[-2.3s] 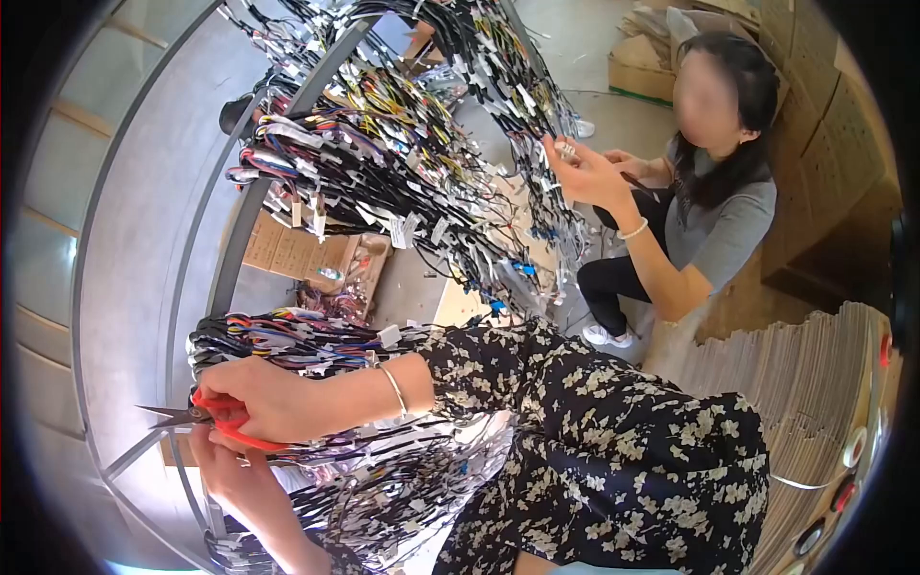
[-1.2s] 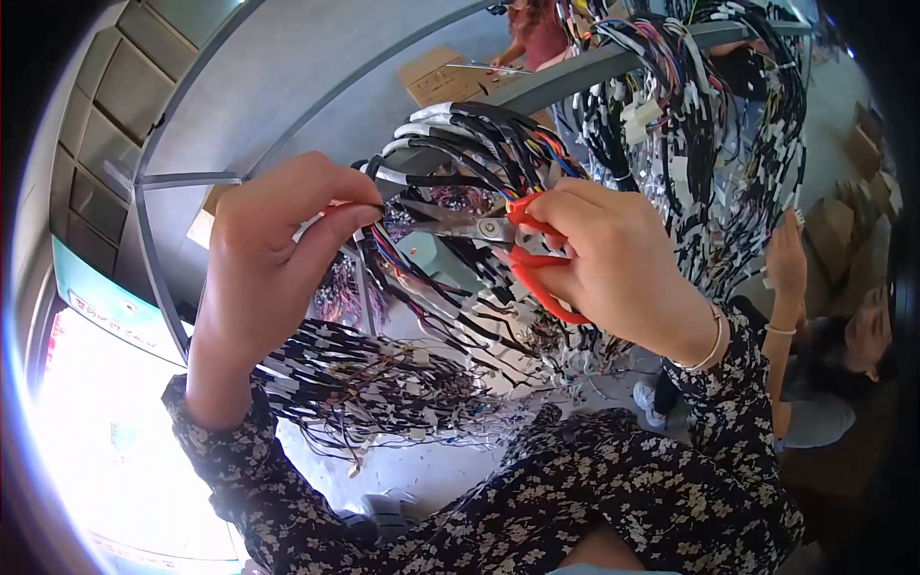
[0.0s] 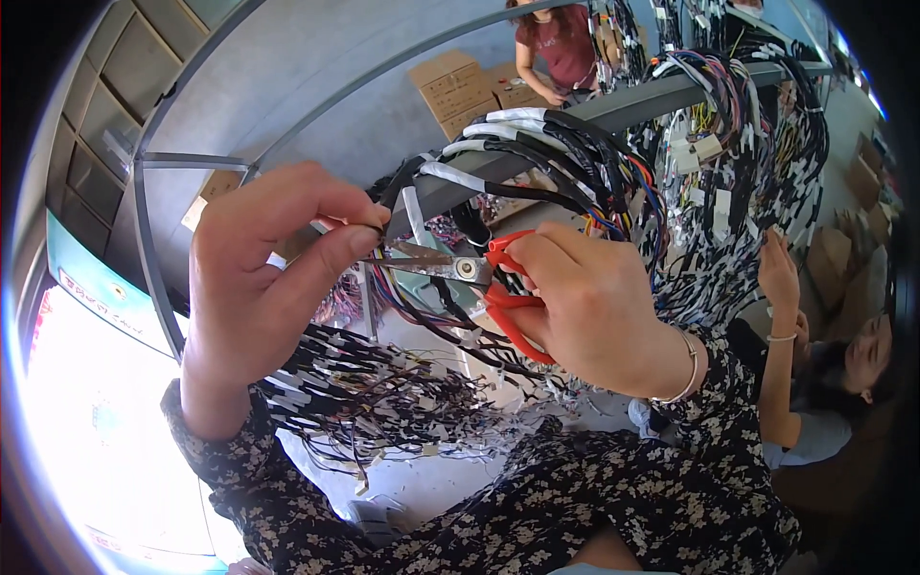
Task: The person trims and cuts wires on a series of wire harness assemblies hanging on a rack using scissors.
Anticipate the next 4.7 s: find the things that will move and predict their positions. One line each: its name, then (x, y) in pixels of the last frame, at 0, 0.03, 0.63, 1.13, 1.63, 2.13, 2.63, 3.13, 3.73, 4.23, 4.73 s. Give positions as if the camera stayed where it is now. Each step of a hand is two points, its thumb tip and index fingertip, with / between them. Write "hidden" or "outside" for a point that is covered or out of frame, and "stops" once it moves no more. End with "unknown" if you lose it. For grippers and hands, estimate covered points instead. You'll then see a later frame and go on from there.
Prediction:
red-handled scissors: (484, 273) (484, 271) (471, 248) (487, 244) (473, 255) (675, 334) (667, 358) (674, 365) (517, 337) (530, 285) (589, 384)
black-taped wire harness: (391, 237) (391, 237) (397, 232) (419, 228) (444, 252) (439, 254) (450, 225) (439, 247) (385, 255) (339, 270) (441, 267)
left hand: (358, 239)/(365, 223) (357, 239)/(365, 225) (356, 244)/(361, 227) (366, 251)/(366, 239) (390, 256)/(400, 240) (493, 428)/(507, 422) (544, 269)/(535, 250) (487, 307)/(495, 281) (443, 334)/(429, 296) (381, 358)/(411, 344) (477, 339)/(495, 301)
right hand: (500, 303)/(530, 274) (501, 301)/(530, 273) (521, 269)/(527, 232) (545, 253)/(546, 220) (538, 253)/(535, 225) (641, 349)/(667, 335) (638, 371)/(654, 361) (637, 360)/(643, 348) (537, 361)/(527, 319) (544, 311)/(536, 277) (560, 373)/(561, 360)

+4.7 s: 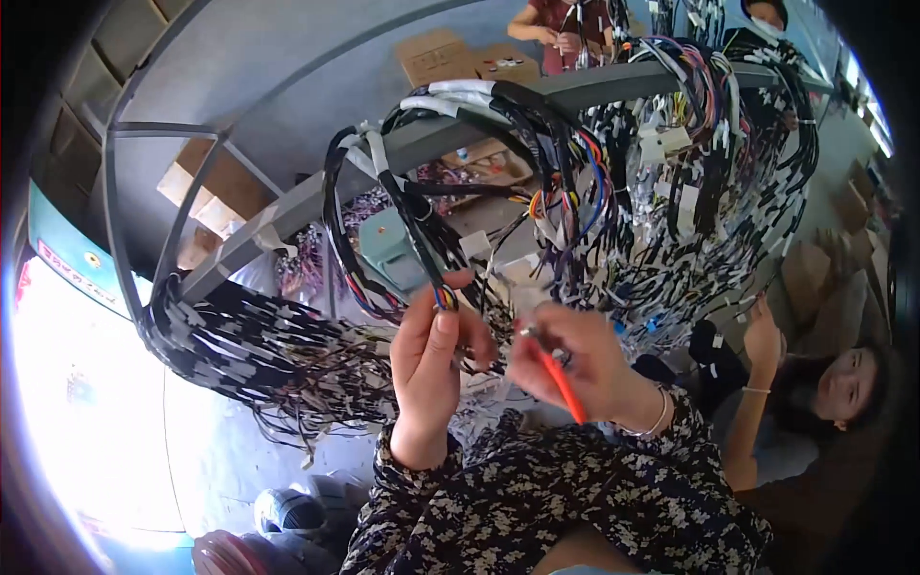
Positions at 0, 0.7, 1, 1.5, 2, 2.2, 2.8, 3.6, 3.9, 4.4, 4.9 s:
red-handled scissors: (553, 367) (531, 360) (536, 361) (537, 360) (539, 362) (540, 364) (544, 363) (541, 358) (543, 348) (549, 361) (550, 361)
black-taped wire harness: (405, 230) (446, 213) (452, 209) (457, 207) (456, 208) (455, 208) (457, 205) (461, 202) (463, 200) (471, 201) (472, 201)
left hand: (436, 307)/(459, 271) (484, 304)/(495, 251) (490, 304)/(499, 248) (491, 307)/(503, 248) unknown
right hand: (523, 352)/(525, 338) (505, 395)/(524, 383) (512, 396)/(533, 378) (509, 396)/(530, 378) (512, 398)/(535, 380) (514, 399)/(536, 381) (515, 396)/(539, 380) (511, 387)/(534, 375) (514, 371)/(539, 362) (514, 388)/(540, 375) (514, 389)/(539, 378)

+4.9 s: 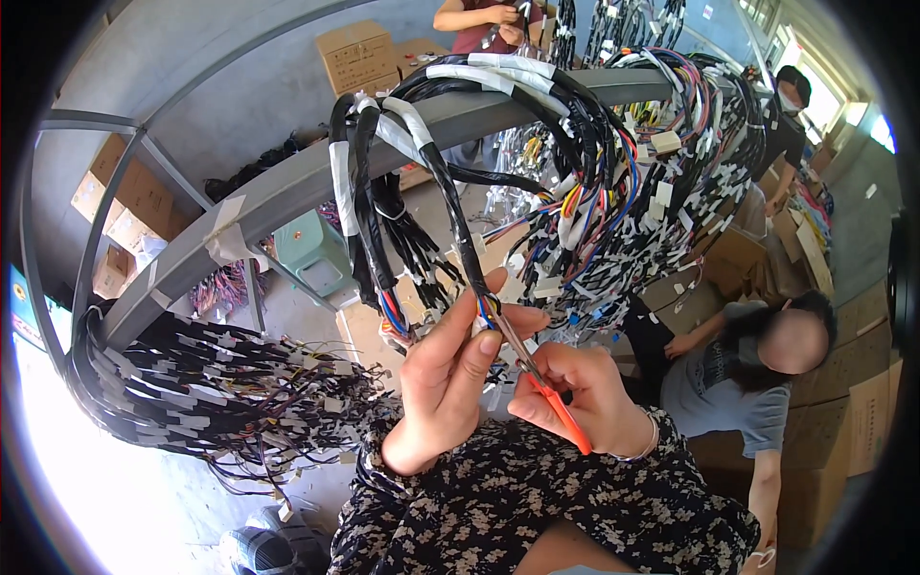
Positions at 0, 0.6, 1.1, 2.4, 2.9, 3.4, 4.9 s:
red-handled scissors: (536, 377) (534, 375) (529, 375) (465, 318) (451, 315) (532, 268) (592, 285)
black-taped wire harness: (448, 216) (446, 212) (443, 210) (397, 212) (379, 217) (401, 227) (452, 218)
left hand: (492, 334)/(489, 268) (491, 332)/(487, 268) (482, 333)/(478, 271) (434, 288)/(419, 282) (401, 284)/(398, 286) (413, 258)/(415, 261) (483, 266)/(486, 250)
right hand: (507, 411)/(525, 394) (504, 404)/(521, 385) (499, 401)/(519, 387) (451, 330)/(469, 299) (443, 335)/(469, 296) (472, 303)/(478, 276) (524, 298)/(525, 291)

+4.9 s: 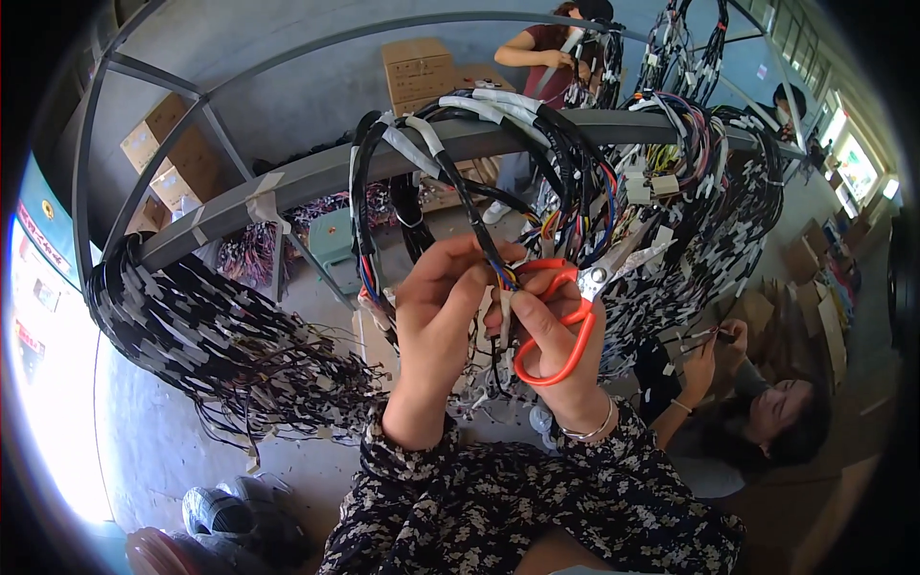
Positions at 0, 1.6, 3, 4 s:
red-handled scissors: (581, 295) (590, 297) (534, 369) (534, 365)
black-taped wire harness: (467, 216) (478, 205) (505, 217) (510, 215)
left hand: (485, 260)/(491, 248) (498, 276)/(521, 254) (506, 293)/(528, 255) (501, 302)/(523, 251)
right hand: (517, 296)/(520, 291) (529, 304)/(524, 307) (487, 394)/(519, 377) (488, 390)/(520, 377)

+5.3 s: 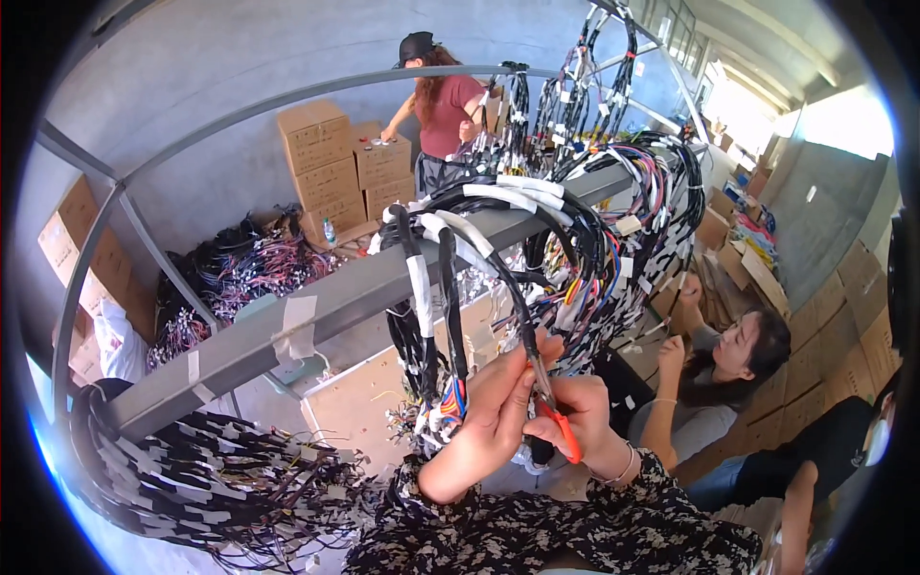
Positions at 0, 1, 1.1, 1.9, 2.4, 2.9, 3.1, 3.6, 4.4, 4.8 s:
red-handled scissors: (549, 410) (554, 402) (552, 400) (587, 380) (588, 365) (589, 361) (593, 362) (589, 354) (569, 373) (596, 350)
black-taped wire harness: (506, 295) (505, 289) (505, 286) (497, 296) (493, 298) (473, 292) (478, 289) (471, 298) (466, 302) (491, 292)
left hand: (528, 369)/(536, 329) (521, 365)/(532, 328) (521, 365)/(531, 327) (528, 366)/(514, 339) (519, 350)/(516, 343) (487, 332)/(502, 329) (501, 353)/(513, 327) (498, 355)/(513, 339) (506, 348)/(525, 326) (531, 364)/(524, 335)
right hand: (514, 430)/(547, 417) (547, 441)/(549, 425) (539, 438)/(547, 419) (522, 399)/(550, 356) (527, 382)/(549, 356) (534, 378)/(531, 372) (541, 379)/(538, 374) (543, 374)/(532, 380) (520, 398)/(519, 392) (554, 350)/(574, 326)

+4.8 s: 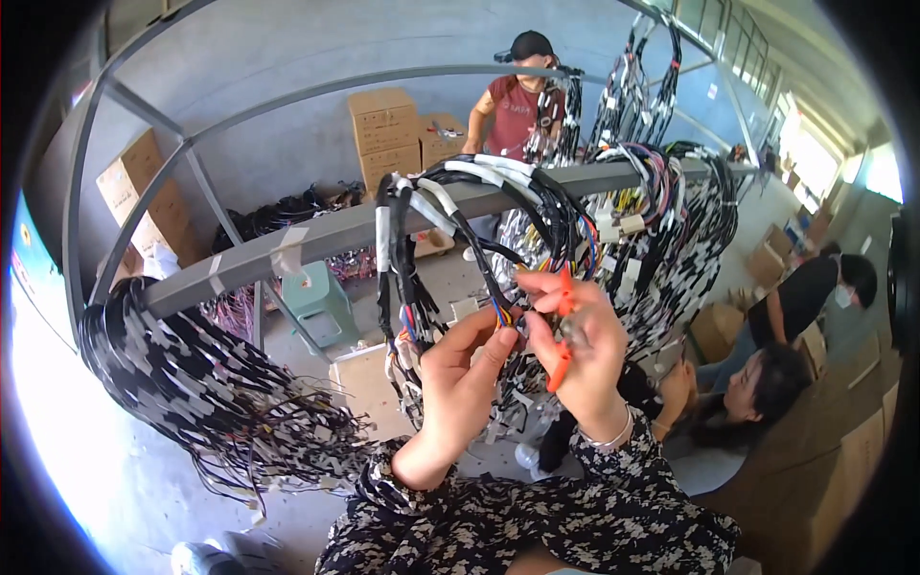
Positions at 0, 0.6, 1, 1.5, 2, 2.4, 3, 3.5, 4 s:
red-handled scissors: (566, 328) (532, 325) (536, 327) (544, 286) (561, 246) (579, 301) (523, 313) (548, 323) (559, 319)
black-taped wire harness: (474, 256) (467, 268) (467, 266) (469, 270) (458, 251) (467, 254) (471, 266) (503, 295) (472, 282)
left hand: (503, 330)/(505, 304) (475, 335)/(472, 322) (469, 337)/(456, 336) (488, 330)/(446, 291) (466, 299)/(475, 278) (448, 285)/(462, 273) (440, 286)/(453, 272) (486, 305)/(510, 274) (464, 265)/(473, 254)
right hand: (527, 322)/(544, 297) (492, 320)/(507, 298) (478, 323)/(496, 300) (510, 285)/(529, 265) (529, 291)/(540, 254) (572, 330)/(597, 285) (536, 340)/(555, 302) (562, 354)/(589, 324) (577, 341)/(589, 328)

